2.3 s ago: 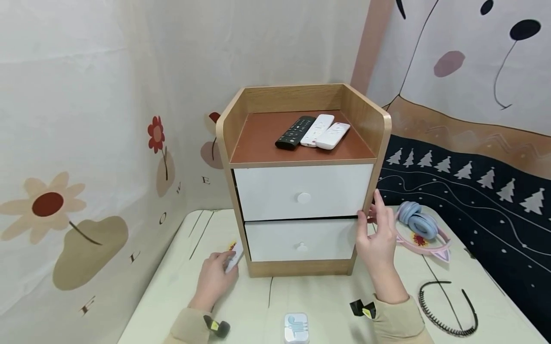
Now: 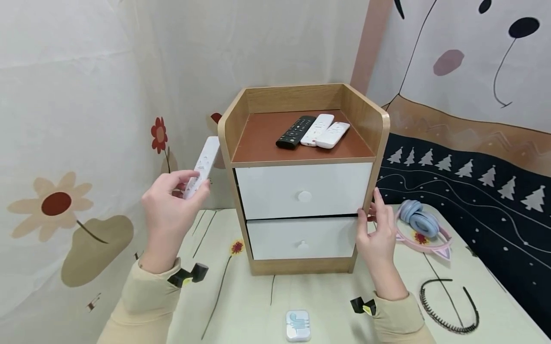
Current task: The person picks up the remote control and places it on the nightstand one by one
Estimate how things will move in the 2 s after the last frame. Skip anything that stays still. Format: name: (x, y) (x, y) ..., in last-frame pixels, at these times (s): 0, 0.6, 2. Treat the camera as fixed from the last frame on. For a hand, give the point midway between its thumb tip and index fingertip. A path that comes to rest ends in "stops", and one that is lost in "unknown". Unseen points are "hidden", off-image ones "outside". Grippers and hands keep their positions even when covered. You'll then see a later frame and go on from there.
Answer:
slim white remote control: (202, 167) (200, 131) (267, 146)
left hand: (192, 178) (192, 150) (254, 160)

